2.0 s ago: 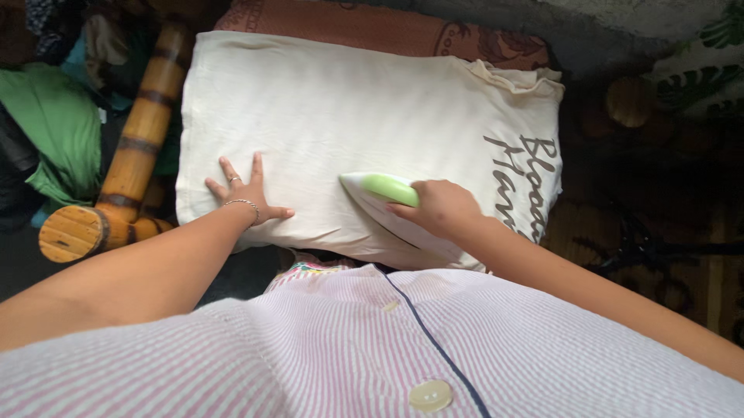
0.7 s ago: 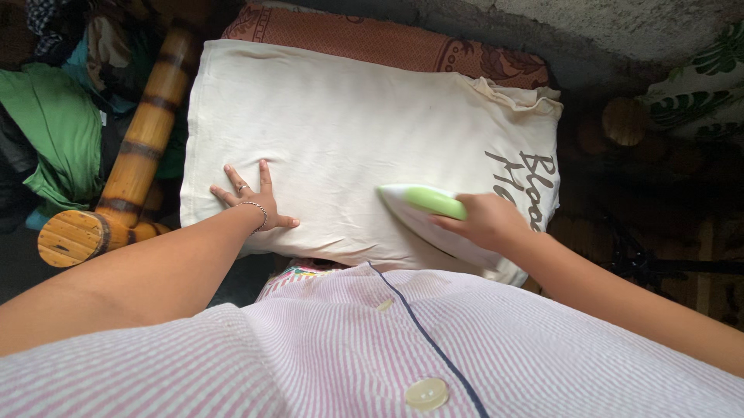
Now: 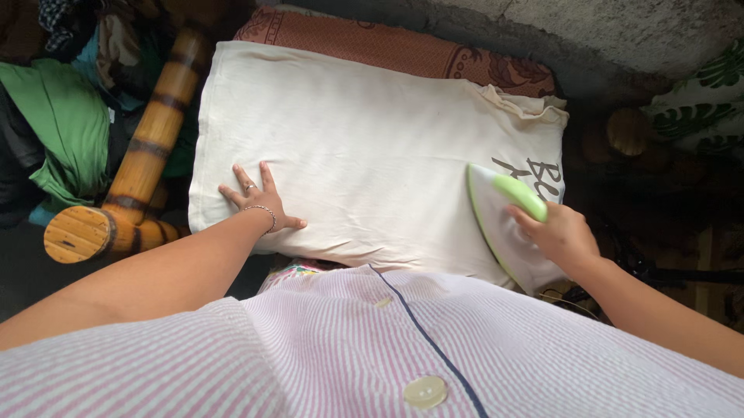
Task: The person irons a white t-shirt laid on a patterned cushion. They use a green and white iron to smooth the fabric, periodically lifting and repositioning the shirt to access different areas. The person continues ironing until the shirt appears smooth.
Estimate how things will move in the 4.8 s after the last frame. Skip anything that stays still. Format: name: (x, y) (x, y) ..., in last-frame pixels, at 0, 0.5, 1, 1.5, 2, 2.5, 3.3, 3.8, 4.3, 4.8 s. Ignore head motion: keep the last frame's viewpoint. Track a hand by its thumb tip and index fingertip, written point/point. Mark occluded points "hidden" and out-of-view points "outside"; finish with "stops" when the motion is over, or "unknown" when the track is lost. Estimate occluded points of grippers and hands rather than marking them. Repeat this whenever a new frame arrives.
green and white iron: (511, 223) (335, 199) (218, 194) (298, 229) (165, 198) (178, 204) (433, 272) (452, 257) (578, 302) (646, 209)
left hand: (305, 225)/(259, 165) (220, 222)/(204, 179) (197, 235)/(196, 183) (189, 198)/(175, 185) (176, 199)/(176, 204) (187, 220)/(190, 226) (181, 213)/(181, 217) (327, 231)/(317, 178) (359, 218)/(347, 177) (405, 214)/(401, 184)
right hand: (501, 212)/(522, 230) (341, 204)/(372, 196) (252, 214)/(284, 208) (314, 245)/(346, 234) (209, 222)/(244, 214) (225, 232)/(259, 226) (436, 272)/(454, 283) (445, 259)/(467, 271) (555, 307)/(559, 314) (626, 250)/(640, 231)

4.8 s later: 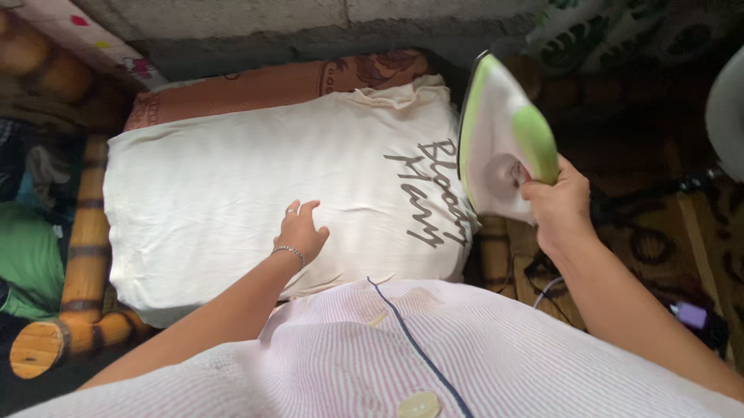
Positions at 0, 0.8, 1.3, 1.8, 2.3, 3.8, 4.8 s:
green and white iron: (507, 145) (540, 43) (536, 42) (519, 51) stops
white printed t-shirt: (291, 195) (291, 195) (291, 195) (291, 195) (291, 204) (286, 220) (220, 150)
left hand: (326, 232)/(316, 205) (304, 183)/(290, 159) (285, 178)/(270, 155) (226, 209)/(203, 188) (191, 151)/(208, 120) outside outside
right hand: (527, 189)/(531, 165) (530, 82)/(546, 67) (526, 90)/(541, 82) (446, 122)/(443, 111) (393, 124)/(386, 105) (555, 108)/(545, 83) outside

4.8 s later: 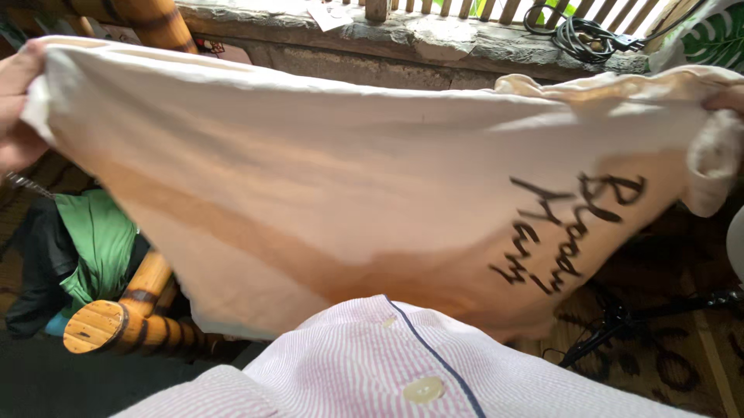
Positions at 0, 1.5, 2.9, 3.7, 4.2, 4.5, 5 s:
white printed t-shirt: (378, 186) (381, 194) (355, 242) (351, 212) (357, 232) (361, 229) (363, 107)
left hand: (63, 54)/(104, 59) (119, 64)/(120, 65) (204, 286)/(216, 285) (184, 222)/(195, 222) (173, 275)/(177, 277) (190, 281)/(196, 280) (106, 52)/(126, 50)
right hand: (660, 140)/(647, 131) (643, 161)/(633, 157) (487, 309)/(481, 321) (526, 244)/(515, 245) (549, 284)/(538, 273) (537, 286)/(525, 279) (609, 94)/(596, 87)

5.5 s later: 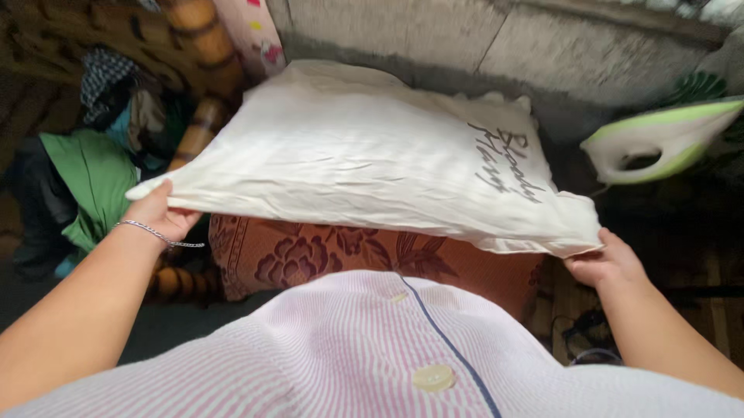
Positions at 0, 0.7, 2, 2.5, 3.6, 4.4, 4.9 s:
green and white iron: (653, 142) (653, 142) (653, 142) (653, 142) (653, 142) (651, 149) (633, 205)
white printed t-shirt: (384, 163) (384, 180) (395, 178) stops
left hand: (166, 180)/(184, 175) (191, 237)/(194, 238) (299, 218)/(296, 219) (363, 226)/(363, 225) (388, 222)/(388, 223) (359, 252)/(361, 246) (334, 296)/(337, 288)
right hand: (599, 229)/(584, 217) (553, 267)/(539, 270) (501, 290)/(496, 285) (469, 293)/(463, 291) (680, 286)/(688, 279) (641, 162)/(644, 154) (624, 192)/(630, 190)

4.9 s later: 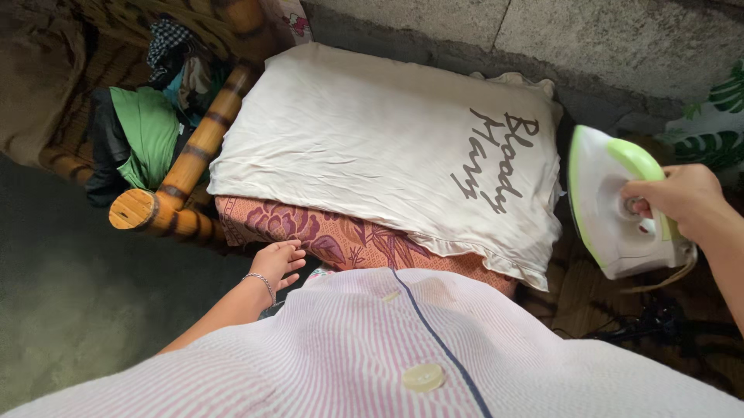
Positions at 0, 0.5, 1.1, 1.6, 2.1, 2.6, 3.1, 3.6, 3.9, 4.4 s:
green and white iron: (624, 203) (438, 198) (218, 161) (218, 163) (188, 148) (210, 155) (254, 161) (222, 152) (282, 163) (253, 145)
white printed t-shirt: (393, 151) (393, 151) (384, 147) (376, 148) (382, 143) (371, 142) (371, 138) (370, 139) (357, 135) (362, 140)
left hand: (290, 247)/(299, 242) (239, 206)/(248, 203) (186, 158)/(192, 172) (199, 164)/(204, 171) (202, 164)/(213, 169) (207, 164)/(214, 171) (209, 164)/(215, 172) (215, 166)/(220, 173) (213, 156)/(215, 165) (250, 178)/(250, 142)
right hand: (627, 193)/(637, 193) (410, 182)/(446, 190) (212, 168)/(233, 160) (238, 181)/(233, 158) (206, 166)/(206, 143) (230, 169)/(247, 150) (278, 181)/(299, 163) (242, 168)/(262, 149) (300, 173)/(326, 162) (267, 148)/(292, 139)

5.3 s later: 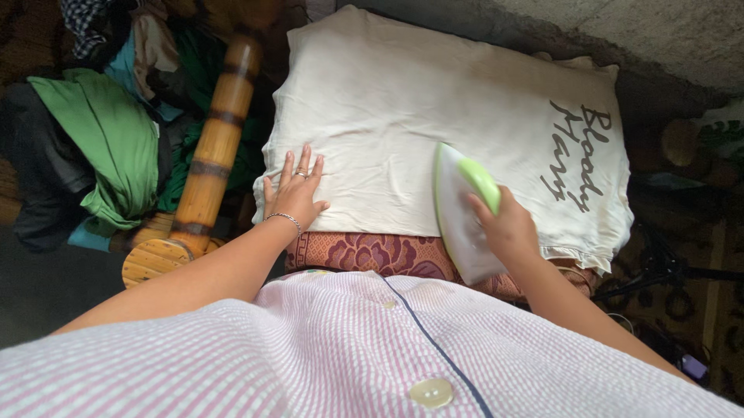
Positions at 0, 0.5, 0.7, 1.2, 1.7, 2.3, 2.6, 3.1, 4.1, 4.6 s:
green and white iron: (470, 211) (497, 217) (485, 211) (487, 212) (432, 196) (501, 216) (498, 208) (537, 234) (458, 206) (469, 221)
left hand: (328, 208)/(323, 158) (329, 211)/(325, 158) (329, 211)/(325, 160) (328, 211)/(324, 159) (329, 213)/(326, 160) (306, 203)/(310, 158) (357, 227)/(372, 181) (358, 235)/(368, 187) (342, 235)/(345, 186) (308, 231)/(318, 188)
right hand: (468, 197)/(488, 193) (499, 209)/(511, 214) (489, 215)/(501, 199) (491, 217)/(495, 202) (434, 206)/(440, 186) (501, 220)/(509, 203) (508, 207)/(507, 192) (540, 232)/(546, 214) (458, 207)/(463, 191) (468, 221)/(469, 207)

